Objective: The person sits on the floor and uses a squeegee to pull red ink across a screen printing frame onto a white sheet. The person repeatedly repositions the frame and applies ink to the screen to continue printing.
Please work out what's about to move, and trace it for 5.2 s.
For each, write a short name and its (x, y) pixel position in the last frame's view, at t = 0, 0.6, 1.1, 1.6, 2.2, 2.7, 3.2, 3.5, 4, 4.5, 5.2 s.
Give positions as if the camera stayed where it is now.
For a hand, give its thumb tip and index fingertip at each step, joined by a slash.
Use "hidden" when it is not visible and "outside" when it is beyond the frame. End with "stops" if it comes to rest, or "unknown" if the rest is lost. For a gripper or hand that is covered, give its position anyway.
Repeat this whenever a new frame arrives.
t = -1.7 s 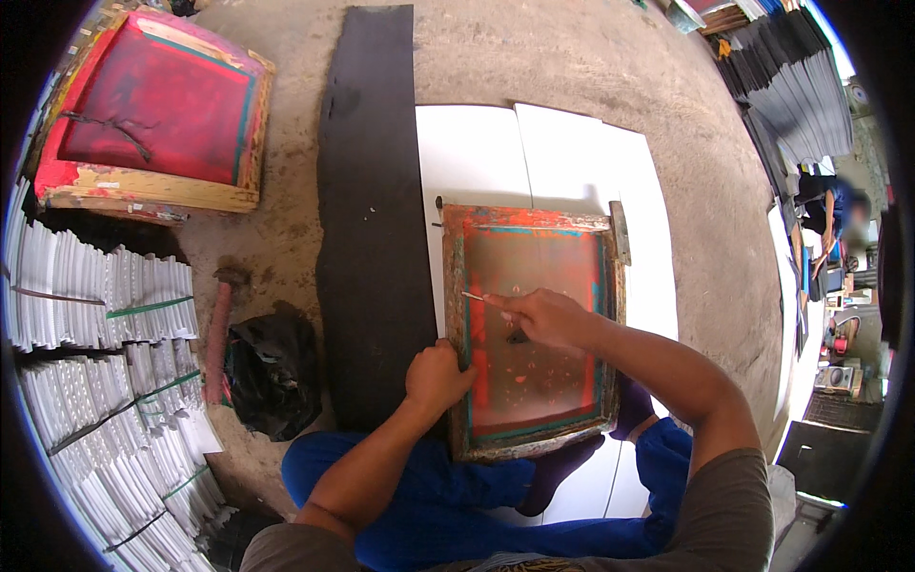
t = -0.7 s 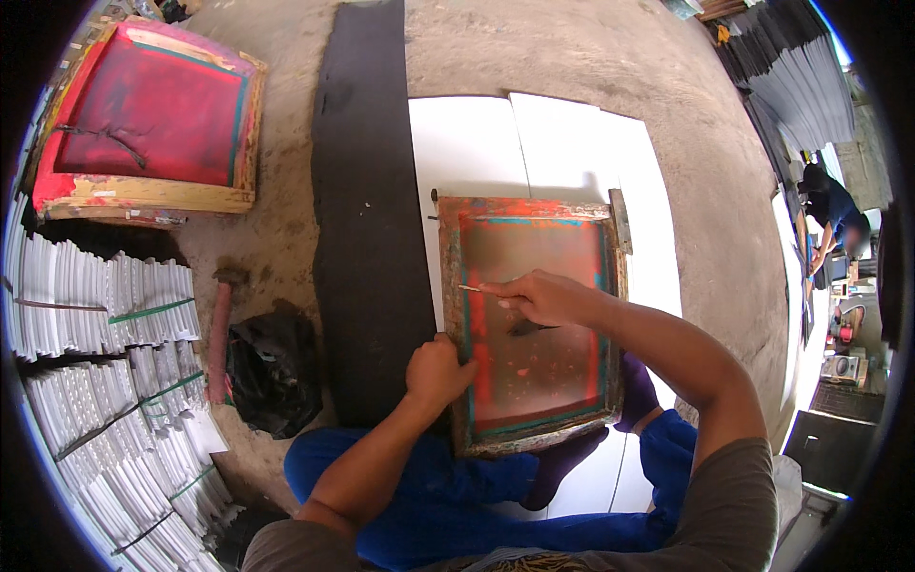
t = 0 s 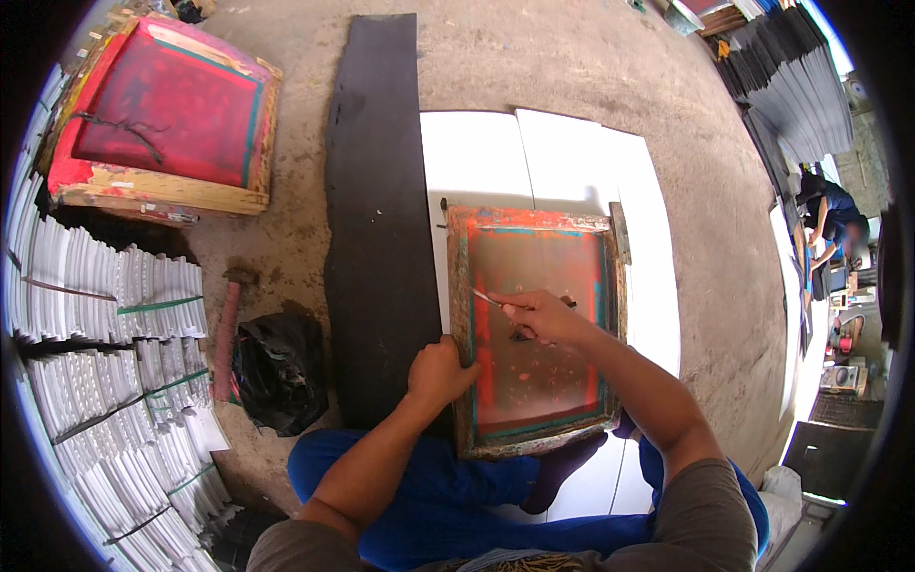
red-handled screwdriver: (502, 303) (499, 294) (499, 294) (498, 290) (497, 295) (498, 289) (502, 293) (497, 283) (498, 287) (499, 290) (501, 297)
left hand: (476, 367)/(448, 355) (478, 367)/(446, 354) (479, 370)/(447, 358) (476, 369)/(447, 357) (477, 369)/(447, 359) (477, 367)/(447, 356) (478, 367)/(448, 356) (483, 358)/(444, 336) (478, 357)/(442, 316) stops

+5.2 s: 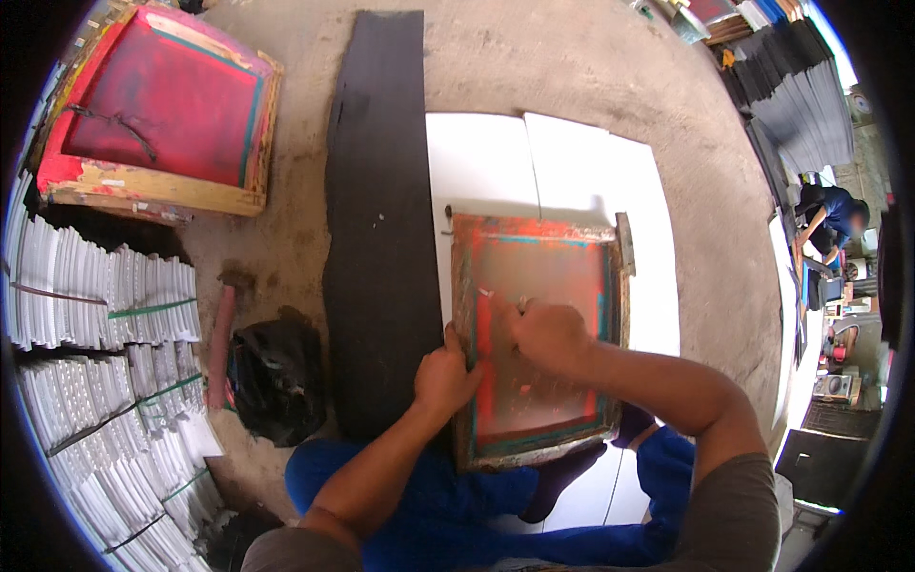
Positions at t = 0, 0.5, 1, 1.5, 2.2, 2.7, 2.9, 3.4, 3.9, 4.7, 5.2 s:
red-handled screwdriver: (505, 306) (499, 295) (499, 296) (499, 297) (500, 302) (502, 300) (500, 298) (500, 286) stops
right hand: (523, 333)/(504, 296) (522, 316)/(501, 285) (517, 315)/(499, 290) (514, 310)/(495, 287) (501, 310)/(485, 290) (502, 306)/(489, 289) (503, 302)/(488, 291) (509, 299)/(496, 275) (513, 300)/(500, 278) (514, 314)/(498, 280) (517, 300)/(498, 277)

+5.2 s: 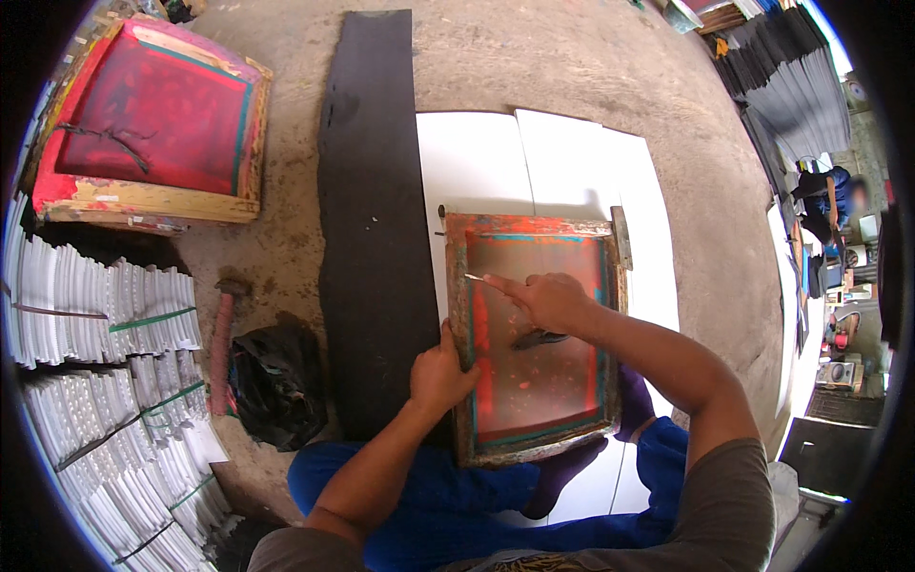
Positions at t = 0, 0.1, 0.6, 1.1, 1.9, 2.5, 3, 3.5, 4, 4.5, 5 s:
red-handled screwdriver: (496, 285) (496, 285) (495, 285) (496, 273) (498, 277) (498, 280) (495, 283) (494, 281) (499, 279) (491, 269) (504, 263)
right hand: (514, 298)/(495, 276) (510, 298)/(492, 274) (504, 298)/(489, 277) (508, 287)/(494, 267) (509, 294)/(496, 269) (504, 290)/(484, 268) (500, 296)/(483, 272) (499, 295)/(487, 269) (503, 288)/(487, 268) (499, 275)/(480, 263) (514, 275)/(502, 257)

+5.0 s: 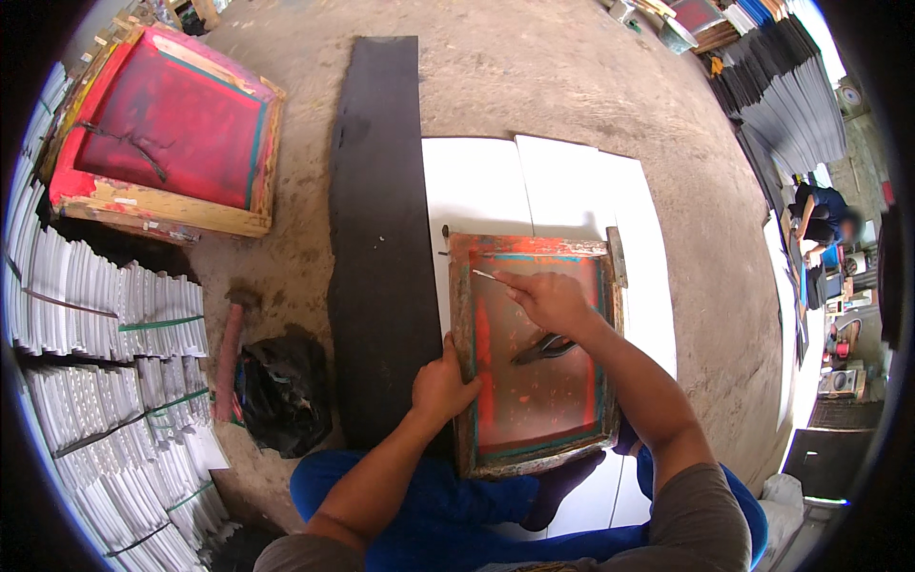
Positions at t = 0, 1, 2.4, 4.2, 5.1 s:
red-handled screwdriver: (503, 283) (497, 290) (496, 288) (436, 440) (446, 423)
left hand: (478, 380)/(444, 334) (479, 382)/(442, 335) (475, 382)/(441, 335) (400, 351)/(412, 344) (341, 394)/(329, 388)
right hand: (513, 294)/(501, 277) (504, 300)/(493, 283) (505, 302)/(488, 280) (434, 384)/(414, 359) (441, 386)/(437, 355)

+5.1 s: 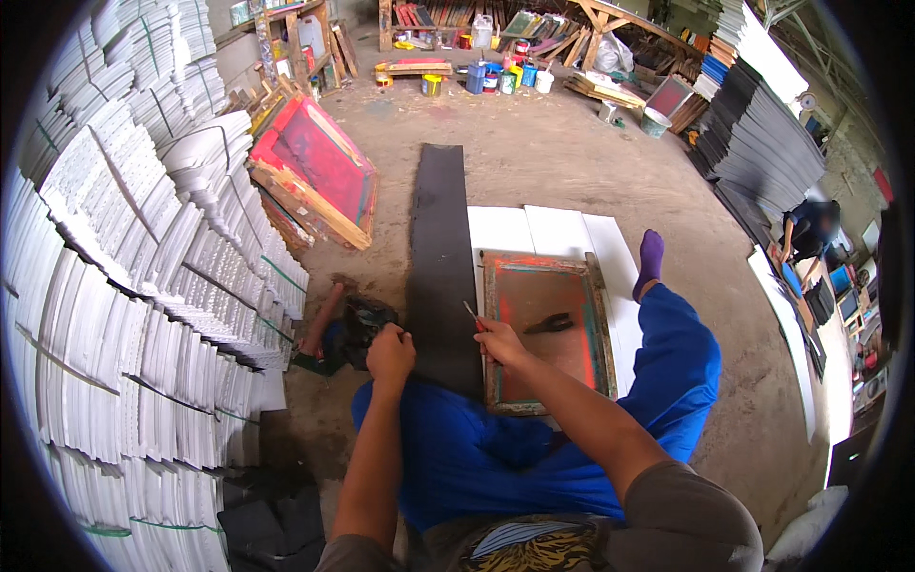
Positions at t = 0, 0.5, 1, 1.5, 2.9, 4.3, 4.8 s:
wooden screen printing frame with orange and teal edged mesh: (545, 332) (540, 331) (538, 333) (544, 328) (519, 309) (512, 294) (510, 289)
red-handled screwdriver: (479, 325) (575, 298) (574, 225) stops
black pliers: (549, 325) (549, 325) (534, 328) (544, 328) (584, 269) (589, 327) (593, 321)
left hand: (408, 334)/(398, 334) (498, 389)/(473, 386) (483, 389)/(467, 385) (492, 410)/(471, 406) (506, 363)/(489, 373) (495, 358)/(498, 329) (502, 350)/(501, 324)
right hand: (475, 334)/(473, 321) (548, 324)/(549, 314) (533, 338)/(529, 319) (543, 346)/(549, 328) (576, 279)/(580, 275) (579, 327)/(583, 328) (582, 321)/(587, 323)

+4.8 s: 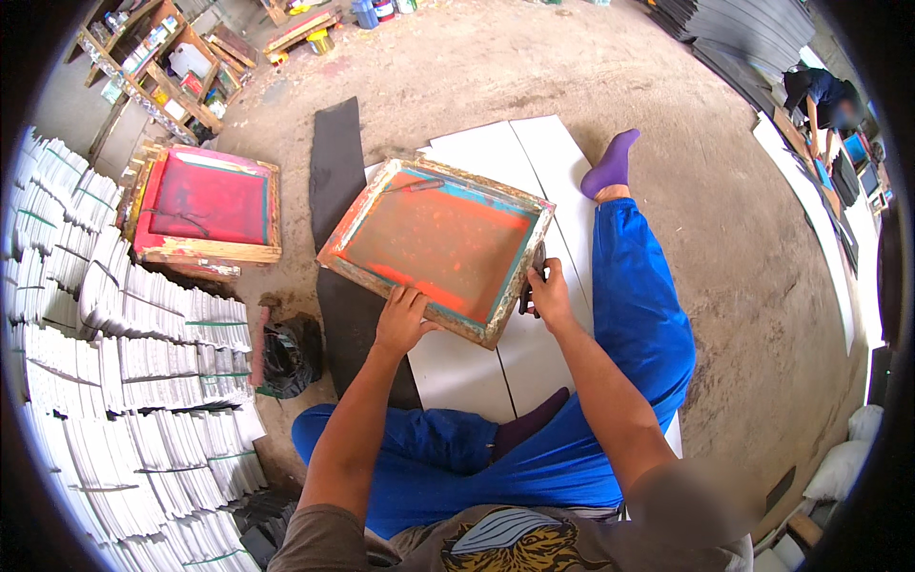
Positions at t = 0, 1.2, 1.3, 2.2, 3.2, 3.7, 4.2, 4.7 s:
black pliers: (535, 276) (522, 344) (521, 344) (529, 339) (500, 346) (439, 363) (417, 369) (528, 343)
left hand: (438, 328)/(428, 300) (473, 320)/(460, 291) (477, 331)/(466, 304) (480, 348)/(473, 333) (472, 322)/(468, 311) (414, 335)/(420, 339) (362, 343)/(365, 345) (396, 333)/(398, 339)
right hand: (530, 270)/(540, 268) (516, 335)/(516, 340) (516, 336)/(516, 342) (518, 340)/(525, 340) (490, 355)/(492, 353) (433, 375)/(432, 370) (405, 365)/(408, 371) (512, 337)/(516, 343)

